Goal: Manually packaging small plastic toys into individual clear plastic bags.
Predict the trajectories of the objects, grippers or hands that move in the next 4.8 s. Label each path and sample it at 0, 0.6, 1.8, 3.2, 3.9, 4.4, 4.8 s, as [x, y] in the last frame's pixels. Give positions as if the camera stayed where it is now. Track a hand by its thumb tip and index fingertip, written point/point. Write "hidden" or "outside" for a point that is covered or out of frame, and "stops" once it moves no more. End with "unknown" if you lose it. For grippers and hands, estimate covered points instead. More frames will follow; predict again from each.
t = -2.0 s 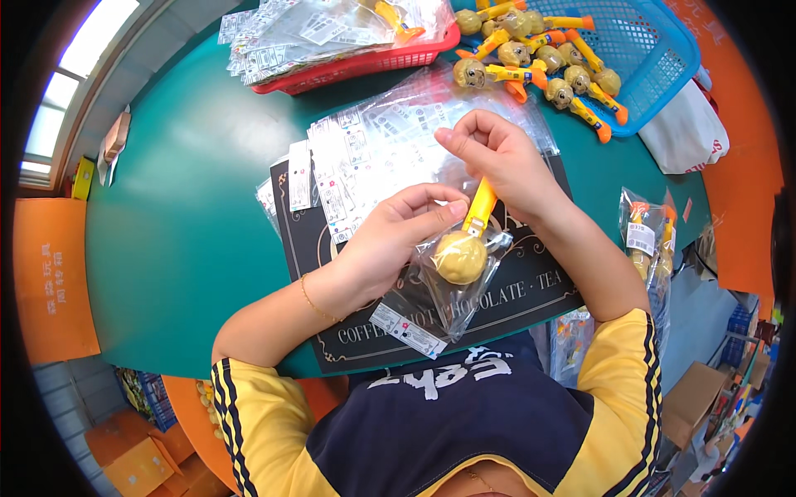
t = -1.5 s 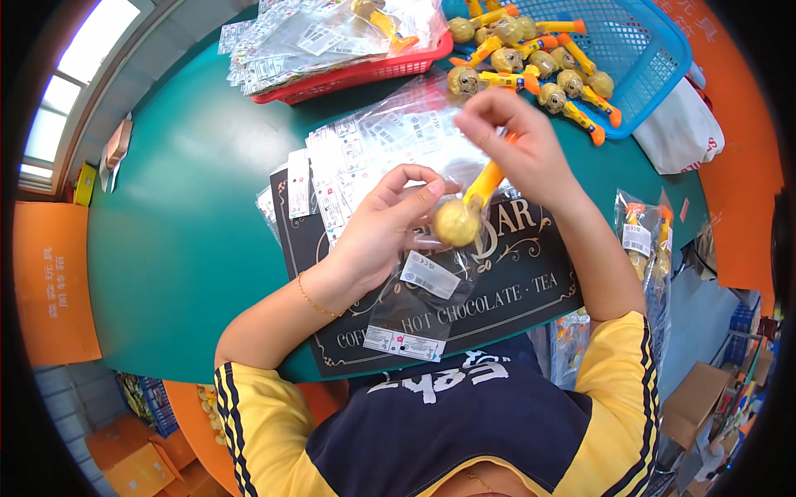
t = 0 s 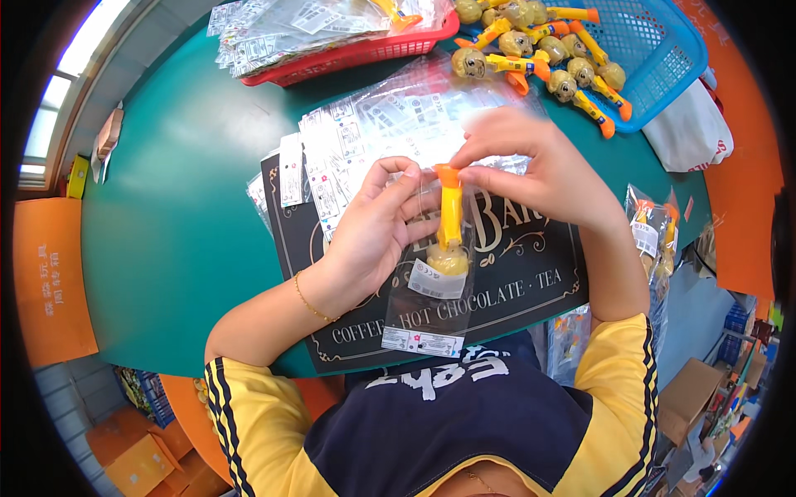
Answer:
yellow doll-head toy with orange base: [449, 227] [410, 279] [465, 252] [468, 265] [456, 268] [456, 267] [463, 269]
clear plastic bag with white labels: [433, 271] [402, 288] [458, 266] [462, 275] [451, 275] [454, 273] [460, 279]
left hand: [409, 168]/[416, 169] [402, 167]/[409, 167] [443, 234]/[442, 240] [432, 204]/[430, 216] [427, 206]/[421, 205] [421, 186]/[430, 185] [415, 200]/[424, 200]
right hand: [475, 178]/[463, 161] [448, 251]/[435, 221] [483, 194]/[482, 187] [486, 237]/[456, 215] [479, 211]/[471, 203] [453, 181]/[443, 167] [446, 189]/[429, 172]

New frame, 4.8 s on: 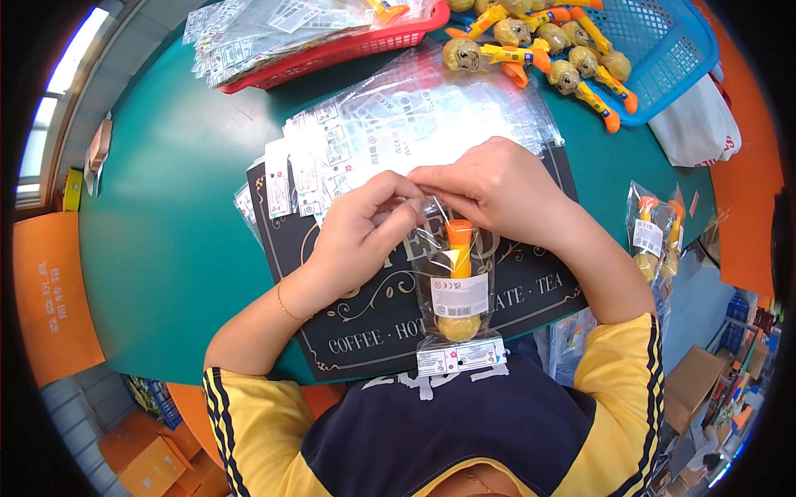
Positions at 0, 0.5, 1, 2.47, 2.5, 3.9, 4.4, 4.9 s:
yellow doll-head toy with orange base: [459, 278] [444, 275] [466, 230] [464, 232] [464, 231] [455, 231] stops
clear plastic bag with white labels: [456, 288] [442, 281] [469, 245] [465, 248] [464, 247] [456, 246] [454, 252] [452, 246]
left hand: [408, 206]/[418, 206] [403, 194]/[410, 199] [374, 166]/[379, 173] [372, 166]/[379, 168] [374, 167]/[381, 169] [395, 174]/[400, 166] [408, 172]/[415, 172] [394, 172]/[401, 154]
right hand: [440, 194]/[421, 177] [436, 165]/[429, 155] [620, 95]/[607, 80] [479, 150]/[466, 142] [479, 151]/[467, 143] [485, 152]/[485, 153] [482, 164]/[479, 166] [483, 158]/[469, 145]

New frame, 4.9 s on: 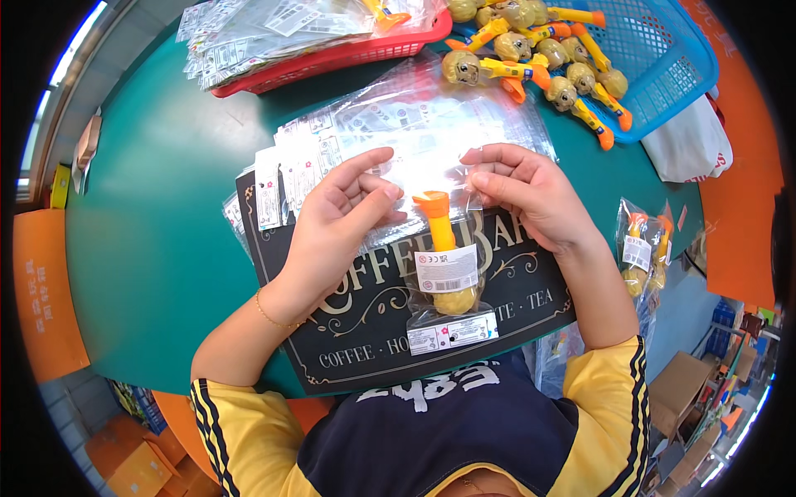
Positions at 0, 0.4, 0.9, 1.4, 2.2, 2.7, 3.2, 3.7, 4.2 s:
yellow doll-head toy with orange base: [445, 252] [446, 250] [435, 253] [434, 248] [432, 245] [440, 241] [439, 243] [443, 262] [440, 280]
clear plastic bag with white labels: [445, 263] [445, 264] [433, 267] [431, 261] [431, 259] [440, 254] [438, 254] [435, 273] [431, 294]
left hand: [389, 187]/[395, 168] [387, 190]/[399, 178] [379, 187]/[383, 191] [381, 185]/[379, 194] [368, 196]/[374, 202] [381, 187]/[383, 165] [399, 207]/[388, 215] [414, 232]/[406, 234] [425, 240]/[417, 243]
right hand: [479, 175]/[465, 160] [480, 176]/[464, 167] [495, 196]/[481, 196] [499, 194]/[480, 200] [475, 197]/[478, 167] [480, 194]/[486, 172] [487, 194]/[488, 166] [468, 260]/[433, 177] [467, 276]/[450, 200]

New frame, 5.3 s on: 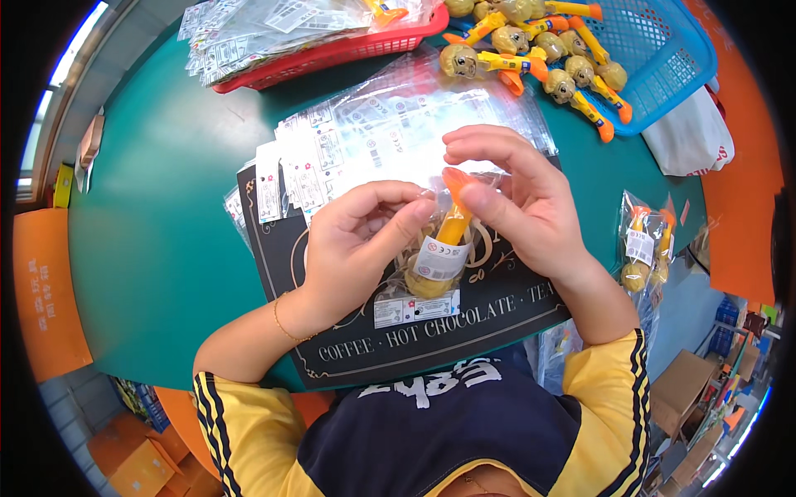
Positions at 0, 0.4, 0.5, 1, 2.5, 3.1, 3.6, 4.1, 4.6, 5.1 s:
yellow doll-head toy with orange base: [446, 236] [452, 238] [452, 239] [447, 234] [590, 314] [619, 314] hidden hidden hidden hidden
clear plastic bag with white labels: [437, 255] [443, 257] [443, 257] [439, 251] [589, 324] [612, 321] hidden hidden hidden hidden
bagged yellow toy: [638, 246] [638, 246] [638, 246] [638, 246] [638, 246] [653, 256] [657, 282] hidden hidden hidden
bagged yellow toy: [665, 246] [665, 246] [665, 246] [665, 246] [665, 246] [665, 246] [665, 246] [679, 224] hidden hidden
left hand: [420, 215]/[425, 197] [412, 205]/[429, 194] [408, 203]/[427, 196] [401, 198]/[419, 180] [421, 220]/[421, 174] [408, 208]/[414, 168] [405, 202]/[413, 163] [401, 198]/[413, 161] [405, 200]/[412, 166] [405, 238]/[397, 229]
right hand: [468, 195]/[457, 156] [452, 201]/[458, 146] [451, 204]/[455, 147] [448, 205]/[449, 150] [573, 309]/[569, 287] [629, 295]/[633, 258] [645, 319]/[655, 302] [659, 229]/[676, 216] [670, 273]/[684, 263] [583, 127]/[591, 115]

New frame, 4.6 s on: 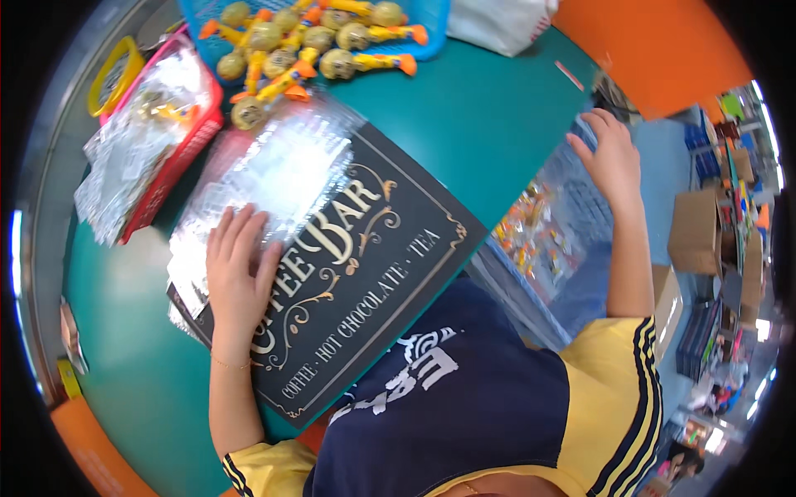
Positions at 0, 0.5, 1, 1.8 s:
yellow doll-head toy with orange base: [364, 62] [368, 65] [292, 108] [272, 182]
clear plastic bag with white labels: hidden [262, 222] [275, 292] [284, 318]
left hand: [271, 247]/[258, 219] [282, 275]/[273, 272] [288, 227]/[285, 205] [296, 245]/[288, 232]
right hand: [578, 137]/[587, 117] [390, 79]/[394, 63] [308, 120]/[298, 129] [290, 194]/[283, 188]

